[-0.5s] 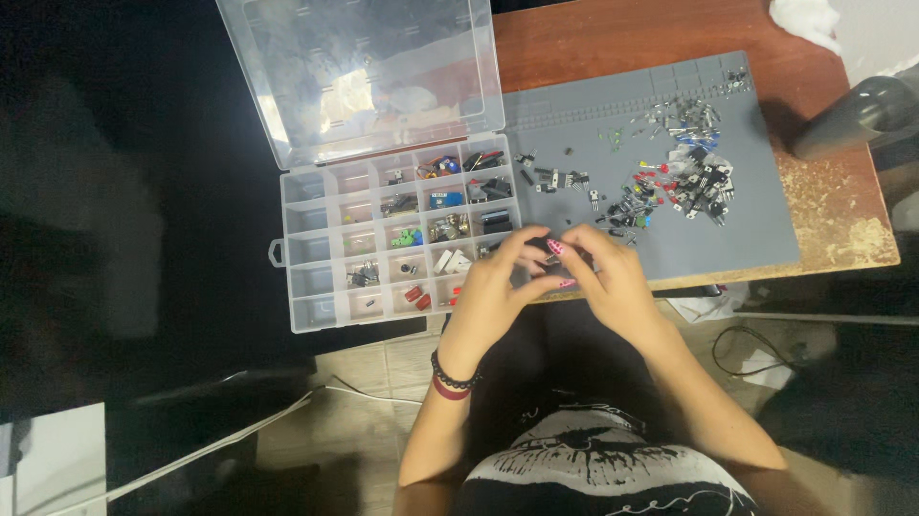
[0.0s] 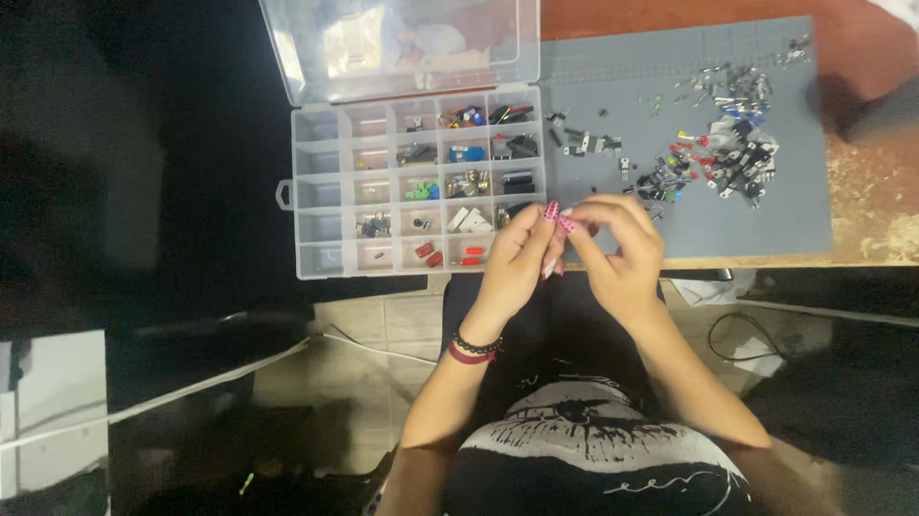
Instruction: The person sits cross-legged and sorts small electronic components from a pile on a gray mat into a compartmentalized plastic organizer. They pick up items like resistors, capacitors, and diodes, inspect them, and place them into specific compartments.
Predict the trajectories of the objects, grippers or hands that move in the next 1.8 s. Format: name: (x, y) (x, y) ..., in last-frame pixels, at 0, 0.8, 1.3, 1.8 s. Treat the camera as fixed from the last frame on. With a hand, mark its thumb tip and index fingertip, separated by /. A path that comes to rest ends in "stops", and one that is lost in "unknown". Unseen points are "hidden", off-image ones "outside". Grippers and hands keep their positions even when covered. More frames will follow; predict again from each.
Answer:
small black electronic component: (556, 218) (529, 218) (412, 146) (422, 152)
small component with thin wire leads: (564, 214) (531, 214) (556, 210) hidden
left hand: (547, 218)/(566, 227) (524, 230)/(531, 225) (410, 151)/(412, 146) (404, 160)/(408, 152)
right hand: (570, 220)/(577, 212) (535, 219)/(533, 212) (565, 219)/(564, 215) (614, 179)/(613, 174)

